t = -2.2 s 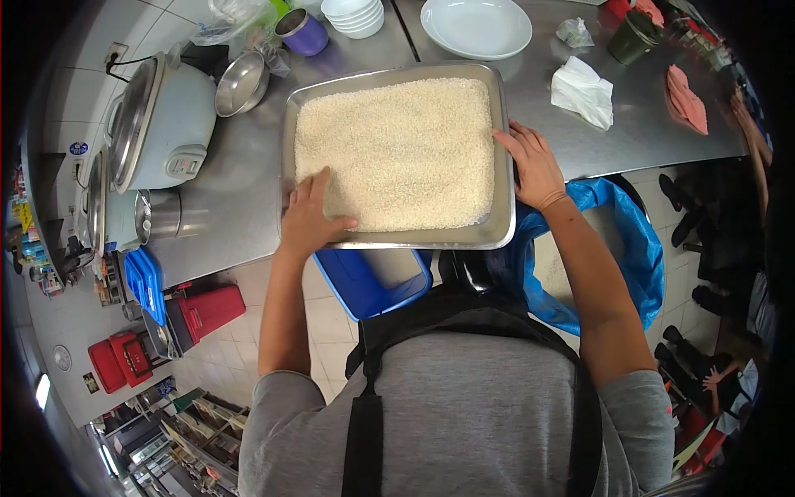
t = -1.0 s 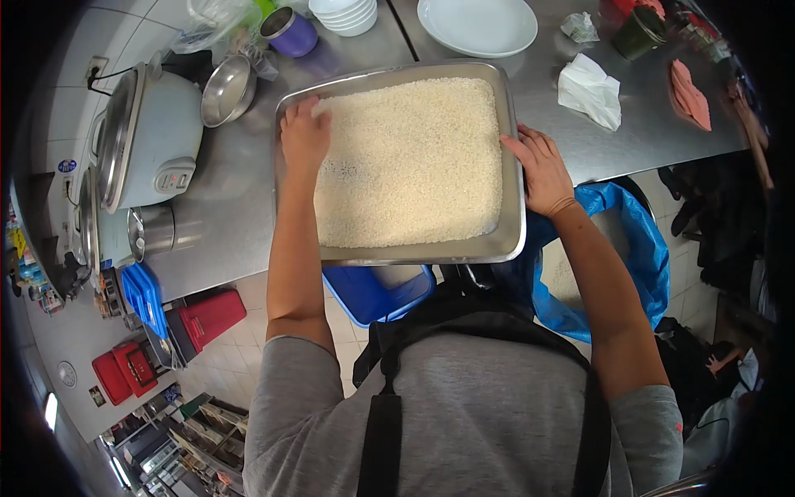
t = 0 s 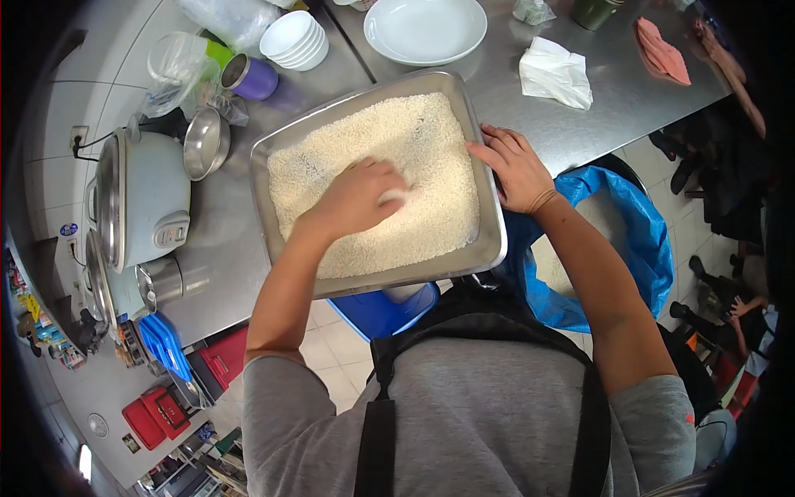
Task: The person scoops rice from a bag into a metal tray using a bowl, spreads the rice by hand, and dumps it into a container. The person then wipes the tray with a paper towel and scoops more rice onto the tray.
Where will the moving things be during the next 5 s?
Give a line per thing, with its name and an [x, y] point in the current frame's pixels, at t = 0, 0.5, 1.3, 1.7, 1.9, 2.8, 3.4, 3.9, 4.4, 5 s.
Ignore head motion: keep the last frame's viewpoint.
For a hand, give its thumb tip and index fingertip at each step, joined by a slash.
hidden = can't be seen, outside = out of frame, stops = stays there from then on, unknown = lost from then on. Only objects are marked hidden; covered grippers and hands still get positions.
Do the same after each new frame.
left hand: [396, 201]/[403, 190] [395, 139]/[404, 125] [389, 210]/[396, 199] [452, 148]/[450, 134] [466, 184]/[463, 170] [394, 244]/[405, 233] [331, 195]/[334, 178] [446, 192]/[417, 158] [357, 262]/[368, 252] [255, 225]/[251, 217]
right hand: [492, 176]/[468, 142] [492, 177]/[468, 142] [493, 176]/[469, 143] [492, 177]/[469, 143] [492, 177]/[470, 143] [491, 183]/[467, 142] [501, 205]/[471, 145] stops

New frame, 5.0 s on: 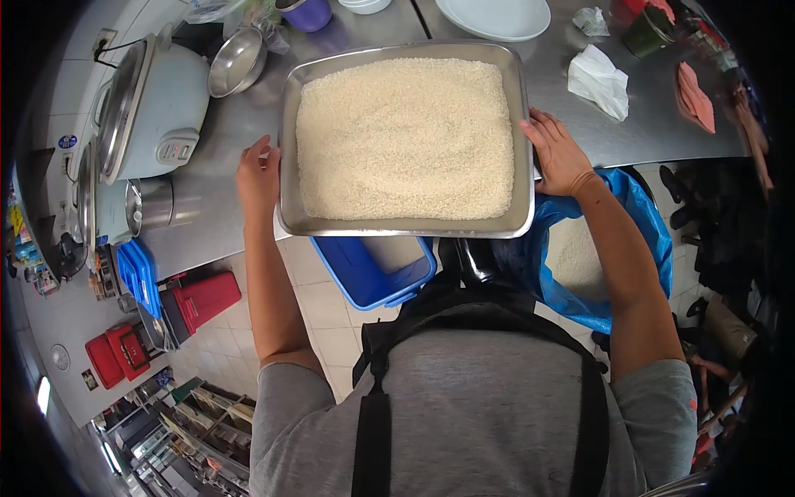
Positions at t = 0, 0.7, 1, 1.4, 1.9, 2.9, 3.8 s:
rectangular metal tray: [405, 140] [385, 187] [355, 278] [360, 347] [334, 296] [343, 272] [304, 327]
left hand: [275, 147]/[272, 140] [338, 287]/[327, 268] [350, 374]/[352, 368] [358, 421]/[363, 420] [323, 344]/[316, 334] [322, 310]/[311, 299] [314, 404]/[316, 390]
right hand: [529, 178]/[518, 117] [525, 184]/[511, 122] [524, 186]/[511, 125] [524, 184]/[508, 129] [522, 184]/[505, 130] [524, 181]/[509, 129] [526, 185]/[514, 135]

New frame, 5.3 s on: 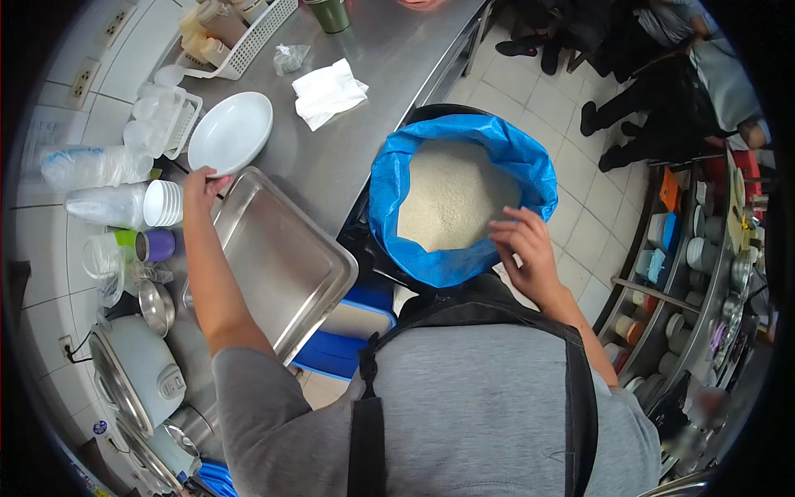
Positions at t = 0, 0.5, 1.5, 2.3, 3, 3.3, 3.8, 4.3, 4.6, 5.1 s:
large white shallow bowl: [231, 134] [383, 169] [466, 174] [460, 194] [471, 202] [466, 212] [278, 304] [237, 315] [226, 316] [192, 340]
left hand: [213, 169]/[216, 167] [330, 214]/[315, 195] [433, 189]/[425, 175] [400, 194]/[398, 201] [395, 216]/[406, 211] [383, 234]/[398, 222] [227, 340]/[243, 313] [209, 343]/[220, 327] [199, 336]/[206, 326] [180, 354]/[165, 343]
right hand: [504, 246]/[498, 238] [479, 222]/[477, 213] [509, 267]/[507, 259] [521, 252]/[511, 246] [537, 246]/[531, 242] [541, 164]/[527, 154] [414, 171]/[409, 159] [415, 178]/[411, 161] [420, 193]/[413, 178] [426, 214]/[413, 198]

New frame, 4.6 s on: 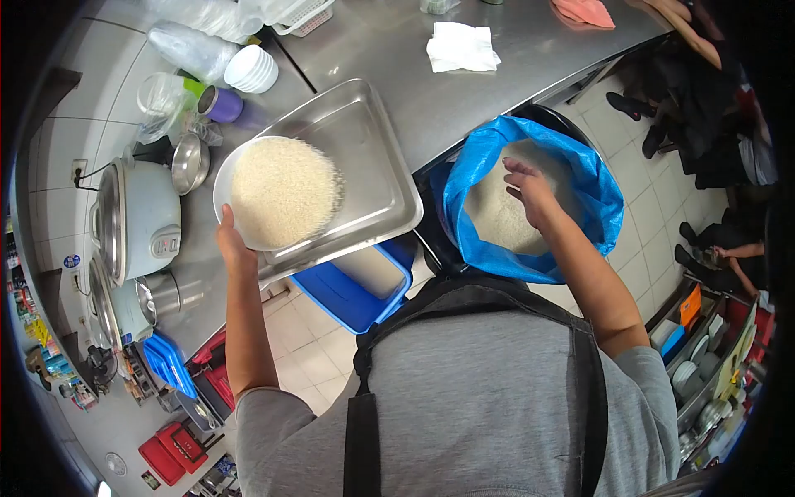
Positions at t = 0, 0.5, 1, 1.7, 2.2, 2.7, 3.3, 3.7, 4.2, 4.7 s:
large white shallow bowl: [271, 193] [238, 187] [243, 189] [251, 207] [246, 193] [239, 192] [231, 207] [227, 208] [224, 206] [223, 203]
left hand: [225, 204]/[236, 199] [201, 209]/[192, 191] [202, 217]/[199, 206] [210, 239]/[206, 227] [208, 220]/[207, 210] [202, 218]/[199, 205] [198, 234]/[192, 220] [192, 239]/[186, 225] [189, 238]/[184, 224] [188, 234]/[182, 219]
right hand: [506, 176]/[504, 161] [507, 195]/[500, 176] [516, 213]/[521, 214] [308, 218]/[276, 173] [300, 239]/[283, 209] [305, 240]/[289, 206] [307, 243]/[289, 219] [290, 228]/[270, 200] [285, 224]/[267, 200] [301, 236]/[279, 221]

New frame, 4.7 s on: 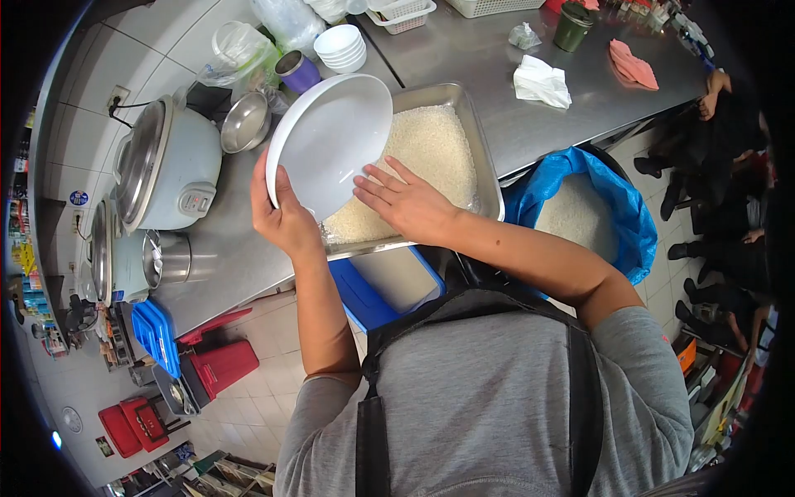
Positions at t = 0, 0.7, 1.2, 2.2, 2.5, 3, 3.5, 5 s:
large white shallow bowl: [329, 148] [300, 154] [301, 176] [247, 240] [254, 241] [254, 231] stops
left hand: [277, 167]/[271, 151] [248, 182]/[248, 172] [307, 200]/[317, 187] [245, 272]/[241, 267] [246, 270]/[245, 266] [294, 192]/[270, 175] [416, 156]/[412, 132] [396, 169]/[388, 143]
right hand: [385, 214]/[366, 193] [389, 213]/[360, 203] [377, 220]/[363, 180] [470, 143]/[458, 127] [497, 174]/[472, 129] [498, 184]/[467, 132] stops

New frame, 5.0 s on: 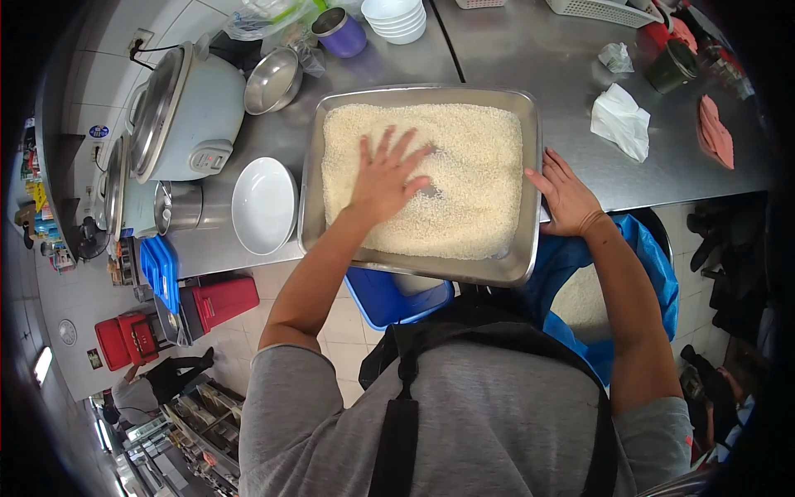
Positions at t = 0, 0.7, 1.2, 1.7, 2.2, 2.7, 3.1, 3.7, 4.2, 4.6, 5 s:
left hand: [430, 181]/[428, 146] [407, 230]/[416, 195] [379, 176]/[373, 153] [387, 136]/[379, 116] [353, 198]/[346, 178] [499, 243]/[514, 198] [425, 168]/[414, 146] [476, 205]/[486, 186] [477, 261]/[493, 254] [384, 226]/[410, 194] [439, 204]/[457, 162]

